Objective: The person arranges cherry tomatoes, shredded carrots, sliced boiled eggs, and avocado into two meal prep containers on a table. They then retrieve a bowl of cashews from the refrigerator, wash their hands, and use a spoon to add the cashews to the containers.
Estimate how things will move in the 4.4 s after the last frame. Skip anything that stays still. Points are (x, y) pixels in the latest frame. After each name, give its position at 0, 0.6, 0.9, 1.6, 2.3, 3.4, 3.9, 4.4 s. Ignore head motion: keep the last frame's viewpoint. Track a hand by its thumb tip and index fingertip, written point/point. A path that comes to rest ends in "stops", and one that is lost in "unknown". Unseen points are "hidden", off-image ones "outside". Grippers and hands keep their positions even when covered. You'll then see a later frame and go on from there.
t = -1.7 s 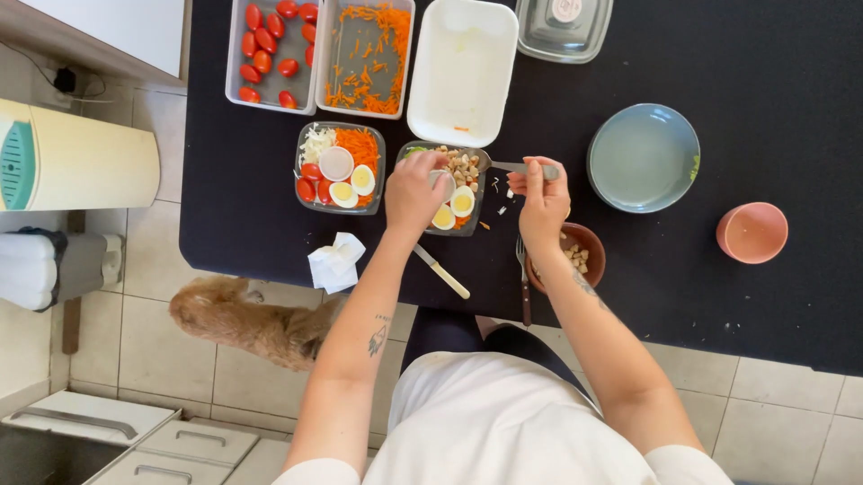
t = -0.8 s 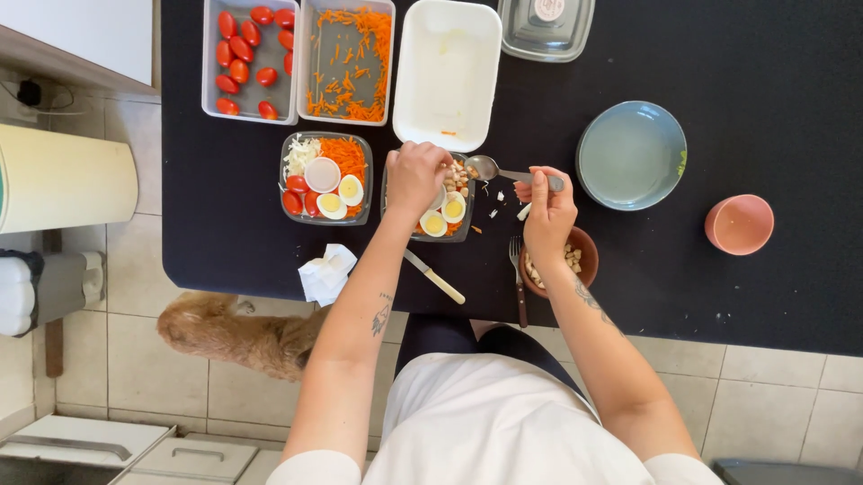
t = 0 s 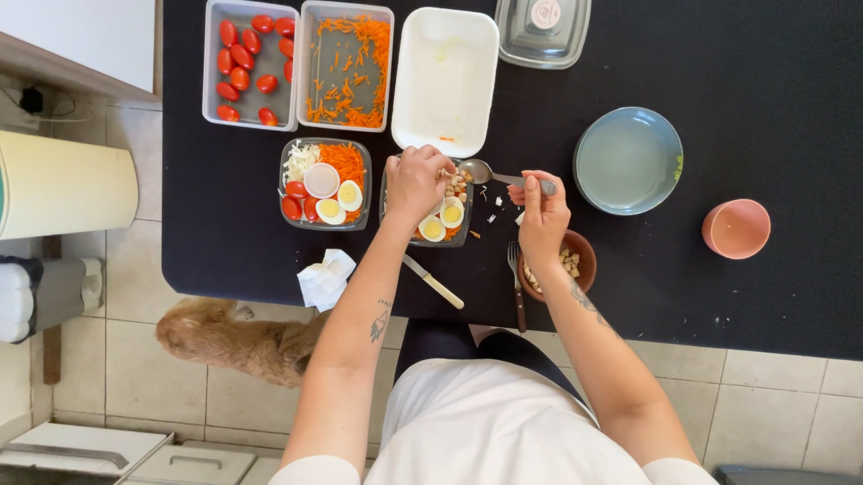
metal spoon: (506, 178) (524, 171) (526, 180) (514, 176) (507, 180) stops
left hand: (450, 179)/(450, 174) (454, 169)/(453, 164) (464, 171)/(462, 174) (448, 183)/(446, 177) (446, 202)/(446, 191) (448, 175)/(444, 174) (453, 179)/(452, 170) (437, 168)/(434, 148)
right hand: (535, 175)/(527, 172) (558, 172)/(547, 168) (556, 180)/(548, 176) (539, 180)/(533, 175) (529, 183)/(523, 178) (519, 186)/(512, 182) stops

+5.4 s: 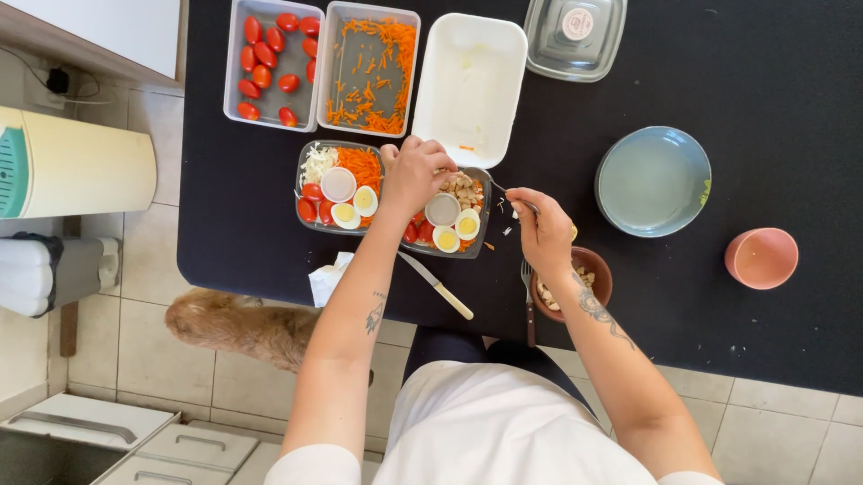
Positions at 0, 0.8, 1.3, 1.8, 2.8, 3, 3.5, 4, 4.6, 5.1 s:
metal spoon: (502, 190) (525, 196) (518, 203) (659, 283) (630, 310) (634, 307) (615, 302) (630, 307) (609, 266) (408, 160)
left hand: (453, 178)/(451, 174) (468, 182)/(467, 181) (468, 178)/(467, 175) (460, 291)/(460, 278) (539, 311)/(541, 281) (540, 311)/(539, 282) (547, 314)/(542, 285) (545, 313)/(543, 288) (492, 303)/(491, 281) (307, 183)/(304, 164)
right hand: (517, 200)/(510, 194) (544, 208)/(537, 200) (536, 213)/(531, 207) (694, 291)/(683, 286) (639, 315)/(633, 311) (660, 305)/(646, 304) (646, 299)/(632, 296) (668, 307)/(653, 304) (654, 262)/(639, 259) (439, 157)/(434, 156)

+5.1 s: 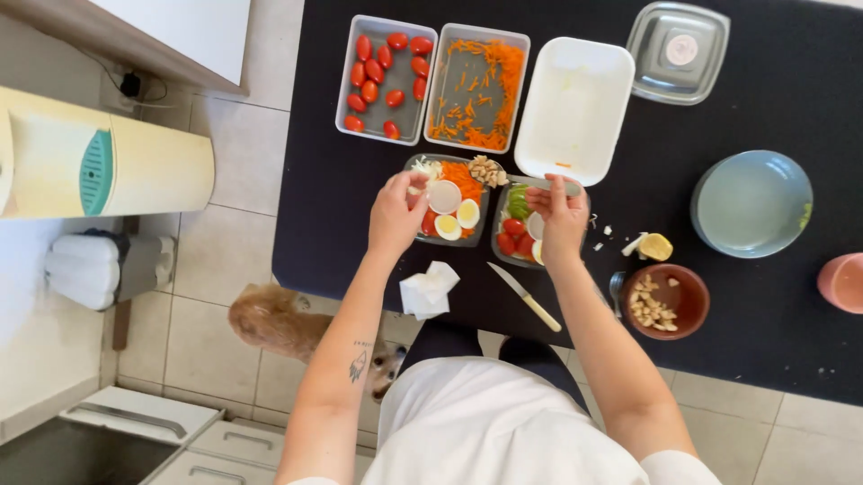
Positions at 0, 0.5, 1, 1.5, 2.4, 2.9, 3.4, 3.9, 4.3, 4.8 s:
metal spoon: (526, 181) (485, 183) (492, 195) (749, 322) (704, 334) (711, 335) (718, 338) (721, 339) (724, 341) (728, 343)
left hand: (429, 199)/(428, 181) (444, 173)/(447, 162) (452, 177)/(452, 166) (549, 254)/(551, 242) (632, 323)/(637, 310) (650, 311)/(653, 305) (649, 311)/(677, 305) (651, 319)/(683, 305) (663, 326)/(686, 308) (662, 326)/(704, 294)
right hand: (560, 178)/(552, 177) (503, 194)/(496, 187) (501, 217)/(496, 207) (795, 330)/(775, 326) (738, 339)/(720, 334) (742, 339)/(727, 333) (751, 343)/(735, 336) (756, 347)/(740, 340) (759, 349)/(743, 341) (766, 354)/(750, 345)

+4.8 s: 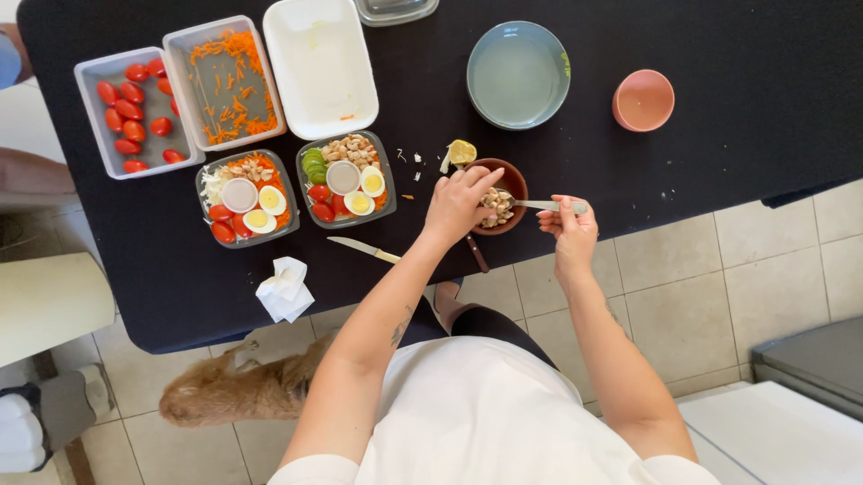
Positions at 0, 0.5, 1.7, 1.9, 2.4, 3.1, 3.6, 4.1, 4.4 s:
metal spoon: (537, 205) (441, 169) (230, 168) (228, 167) (244, 165) (247, 170) (257, 167) stops
left hand: (492, 218)/(502, 172) (339, 242)/(323, 222) (238, 170)/(233, 150) (241, 170)/(235, 151) (231, 173)/(235, 159) (248, 172)/(244, 165) (261, 169)/(259, 160) (256, 168)/(255, 155) (260, 180)/(255, 173)
right hand: (567, 197)/(555, 197) (470, 154)/(464, 153) (257, 199)/(239, 189) (255, 193)/(234, 182) (266, 183)/(253, 176) (271, 185)/(261, 179) (276, 183)/(269, 176) (280, 183)/(271, 178) (283, 175)/(274, 168)

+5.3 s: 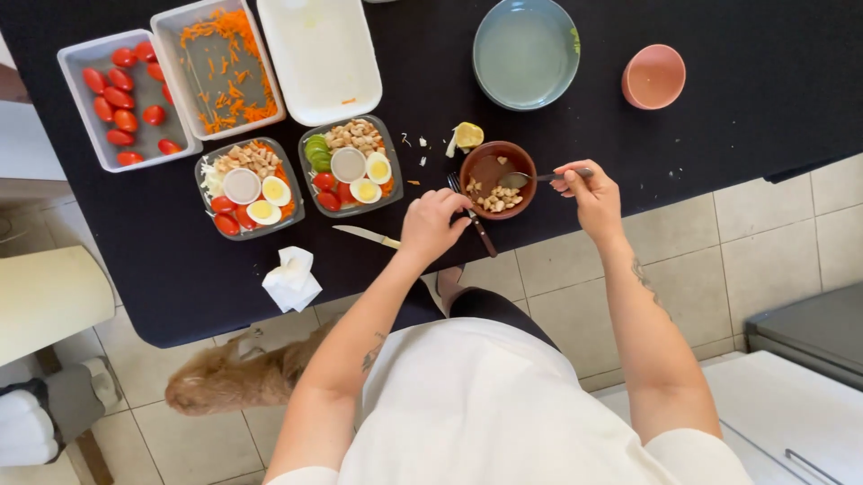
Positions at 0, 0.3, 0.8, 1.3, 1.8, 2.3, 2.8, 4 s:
metal spoon: (543, 176) (530, 183) (546, 180) (532, 162) (326, 138) (261, 141) (275, 136) (289, 133)
left hand: (465, 223)/(466, 208) (484, 219)/(476, 206) (485, 210)/(478, 198) (431, 214)/(425, 202) (251, 236)/(246, 228) (255, 153)/(251, 139) (257, 160)/(253, 156) (264, 152)/(258, 150)
right hand: (566, 169)/(559, 169) (554, 165)/(544, 171) (576, 164)/(566, 168) (568, 145)/(557, 147) (354, 118)/(350, 120) (280, 122)/(276, 124) (296, 119)/(295, 123) (311, 116)/(309, 122)

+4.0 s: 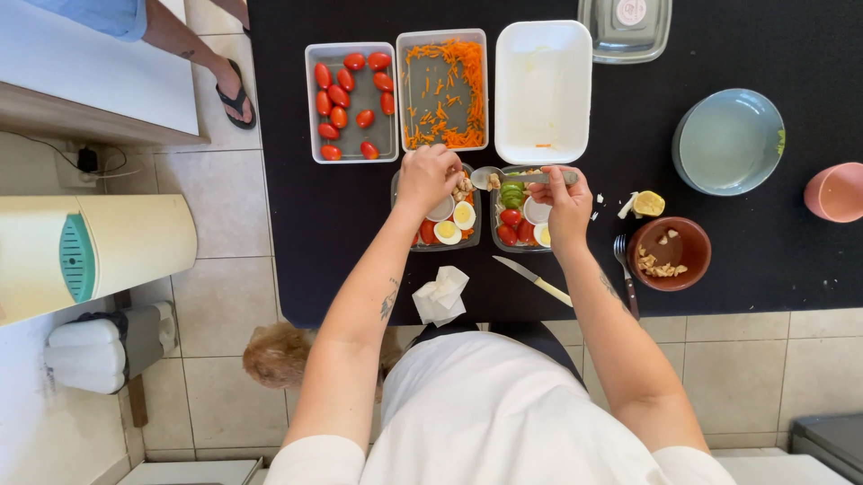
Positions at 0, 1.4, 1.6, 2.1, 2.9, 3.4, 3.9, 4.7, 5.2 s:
metal spoon: (523, 176) (504, 177) (512, 176) (523, 180) (527, 181) (526, 179) (522, 177) (512, 165) (512, 170)
left hand: (459, 176)/(456, 174) (466, 190)/(466, 181) (439, 156)/(434, 149) (436, 172)/(435, 170) (416, 180)/(418, 174) (431, 166)/(427, 162) (442, 168)/(443, 169) (436, 163)/(435, 162) (417, 177)/(412, 178)
right hand: (555, 168)/(546, 171) (532, 165)/(523, 167) (545, 167)/(536, 168) (558, 171)/(547, 170) (563, 169)/(557, 170) (562, 170)/(554, 170) (558, 169)/(547, 169) (543, 159)/(535, 159) (545, 162)/(535, 163)

